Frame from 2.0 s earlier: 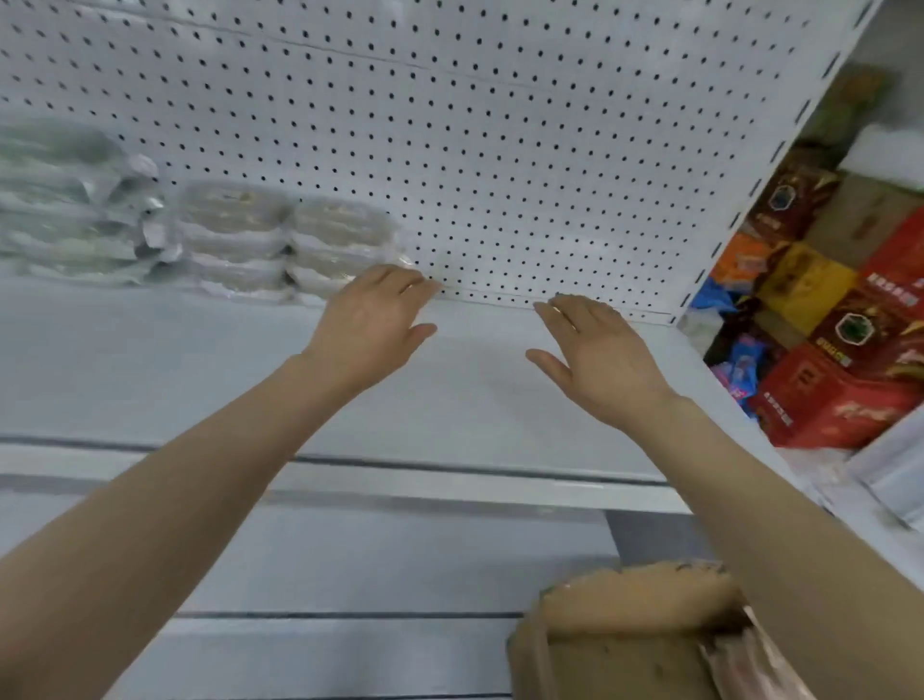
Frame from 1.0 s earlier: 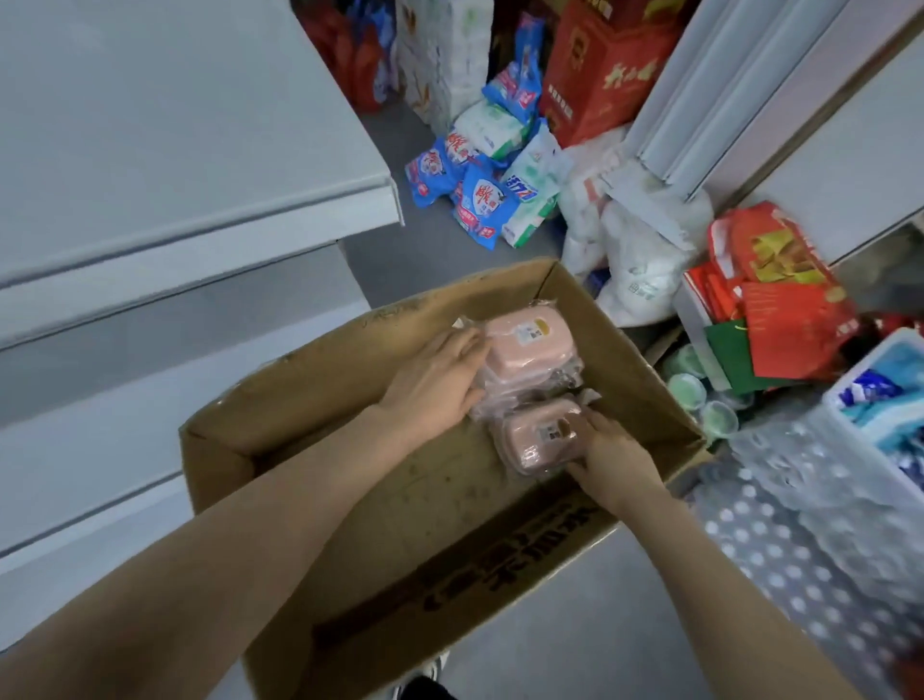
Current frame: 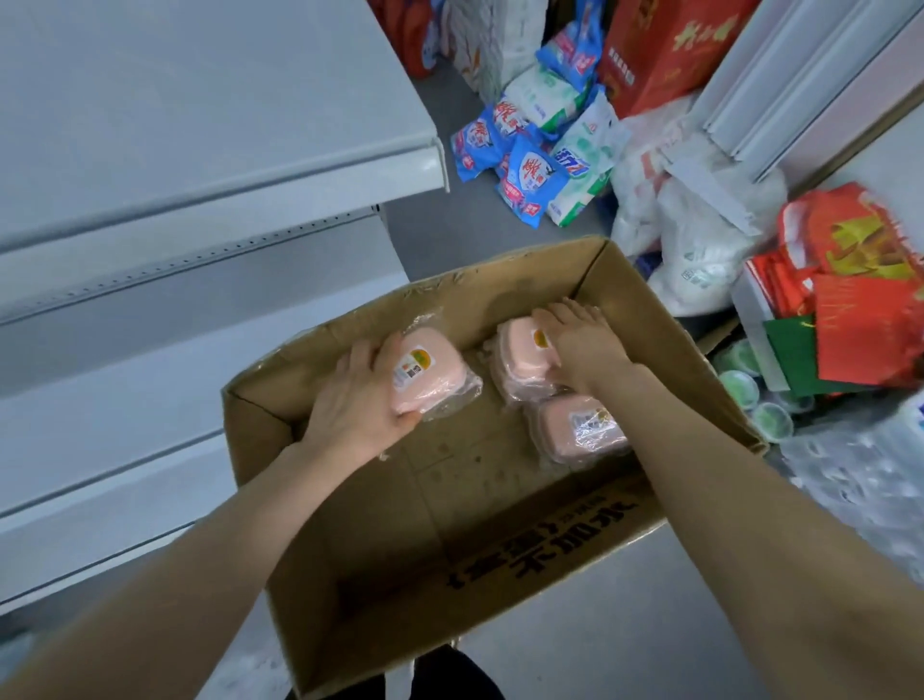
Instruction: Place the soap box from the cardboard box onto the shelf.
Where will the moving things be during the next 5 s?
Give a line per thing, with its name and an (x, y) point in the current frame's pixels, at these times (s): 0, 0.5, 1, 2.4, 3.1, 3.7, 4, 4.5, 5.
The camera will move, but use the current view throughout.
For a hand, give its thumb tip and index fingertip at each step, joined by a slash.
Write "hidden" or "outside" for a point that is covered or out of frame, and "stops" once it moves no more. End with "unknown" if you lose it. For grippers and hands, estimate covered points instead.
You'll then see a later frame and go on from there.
pink wrapped soap box: (424, 371) (341, 320) outside outside outside stops
pink wrapped soap box: (525, 351) (502, 310) (183, 9) outside outside stops
pink wrapped soap box: hidden (538, 354) (538, 354) (538, 354) (538, 354) (538, 354) (545, 349) (470, 378) (439, 430)
pink wrapped soap box: (580, 427) (580, 427) (580, 427) (580, 427) (580, 427) (580, 427) (564, 426) (577, 396) (516, 365)
left hand: (419, 412)/(397, 334) (323, 429)/(271, 298) outside outside (135, 126)/(114, 53) (483, 382)/(484, 338) (530, 371)/(524, 314) (473, 408)/(447, 348) (409, 436)/(456, 396)
right hand: (551, 371)/(537, 309) (515, 354)/(528, 246) (243, 120)/outside outside (368, 128)/(354, 57) (579, 450)/(569, 389) (588, 451)/(569, 394) (582, 428)/(583, 363) (519, 393)/(536, 342)

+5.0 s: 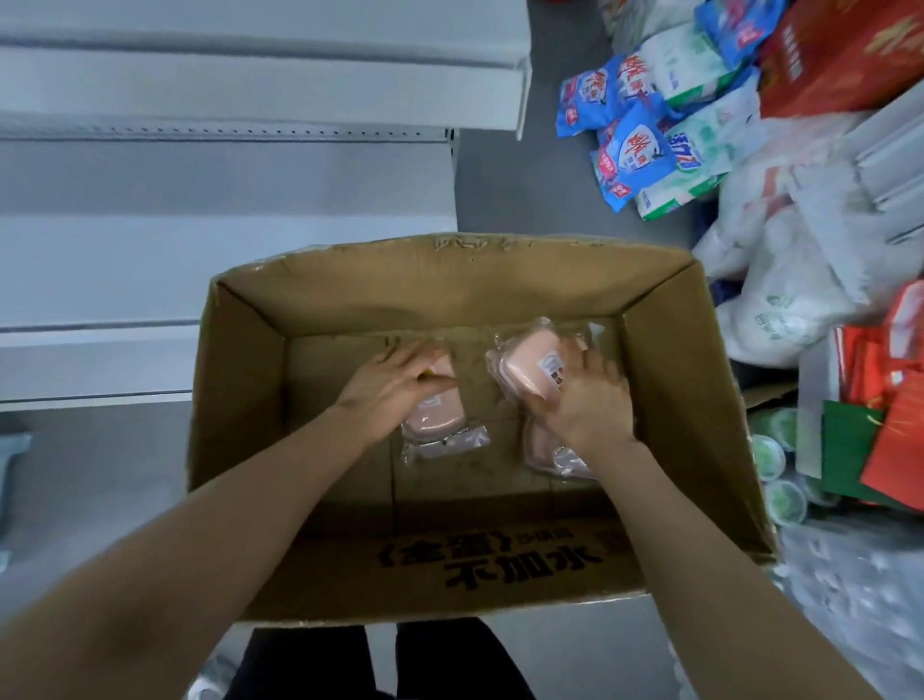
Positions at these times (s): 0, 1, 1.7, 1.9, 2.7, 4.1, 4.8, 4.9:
pink wrapped soap box: (432, 400) (432, 384) outside outside outside outside stops
pink wrapped soap box: (536, 364) (539, 368) (311, 209) outside outside outside stops
left hand: (397, 396)/(459, 374) (436, 424)/(400, 347) (15, 364)/outside outside outside outside (451, 390)/(469, 339) (452, 401)/(467, 352)
right hand: (527, 395)/(567, 346) (540, 403)/(574, 336) (334, 295)/(355, 65) (167, 69)/outside outside outside (573, 470)/(591, 413) (573, 459)/(587, 413)

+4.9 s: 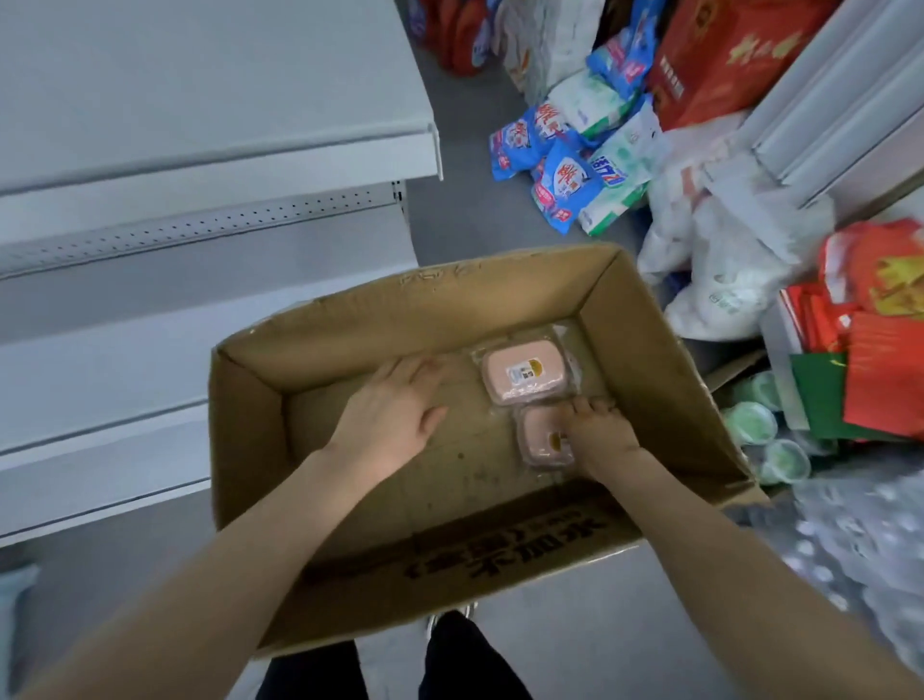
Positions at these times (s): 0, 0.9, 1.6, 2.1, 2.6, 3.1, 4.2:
pink wrapped soap box: (524, 371) (478, 438) (433, 409) (432, 396) (296, 328) outside outside
pink wrapped soap box: (547, 434) (558, 380) (522, 386) (521, 376) (456, 266) outside outside
left hand: (441, 408)/(446, 363) (435, 444)/(482, 398) (450, 451)/(420, 382) (437, 433)/(405, 361) (295, 405)/(258, 276) outside outside
right hand: (565, 447)/(568, 404) (550, 404)/(586, 368) (515, 404)/(548, 364) (522, 406)/(546, 350) (478, 317)/(461, 195) (198, 17)/outside outside

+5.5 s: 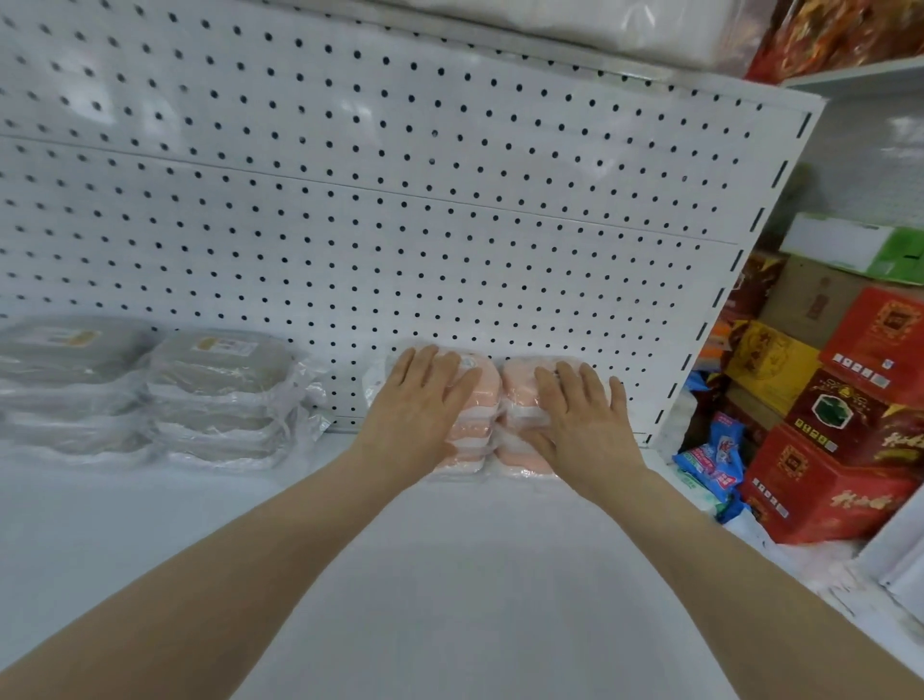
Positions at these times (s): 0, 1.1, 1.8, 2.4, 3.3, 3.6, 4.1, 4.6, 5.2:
left hand: (441, 462)/(460, 375) (55, 448)/(74, 341) (64, 446)/(79, 341) outside outside outside outside outside outside
right hand: (528, 429)/(551, 381) (202, 445)/(214, 349) (211, 443)/(215, 345) outside outside outside outside outside outside

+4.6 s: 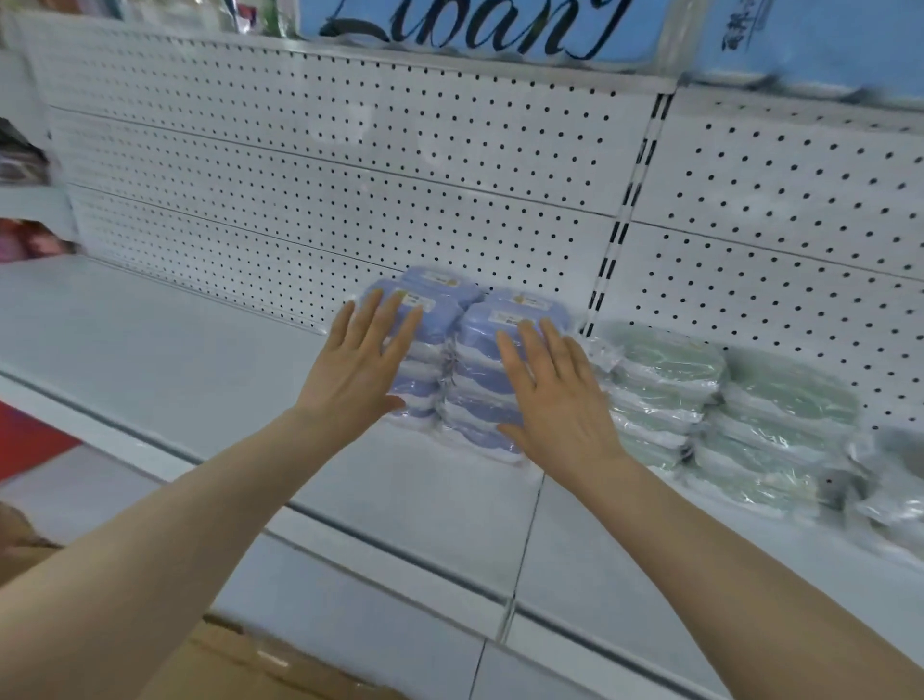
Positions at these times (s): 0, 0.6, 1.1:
left hand: (393, 409)/(407, 308) (412, 397)/(421, 308) (409, 386)/(416, 314)
right hand: (505, 427)/(515, 336) (489, 410)/(492, 326) (499, 404)/(499, 327)

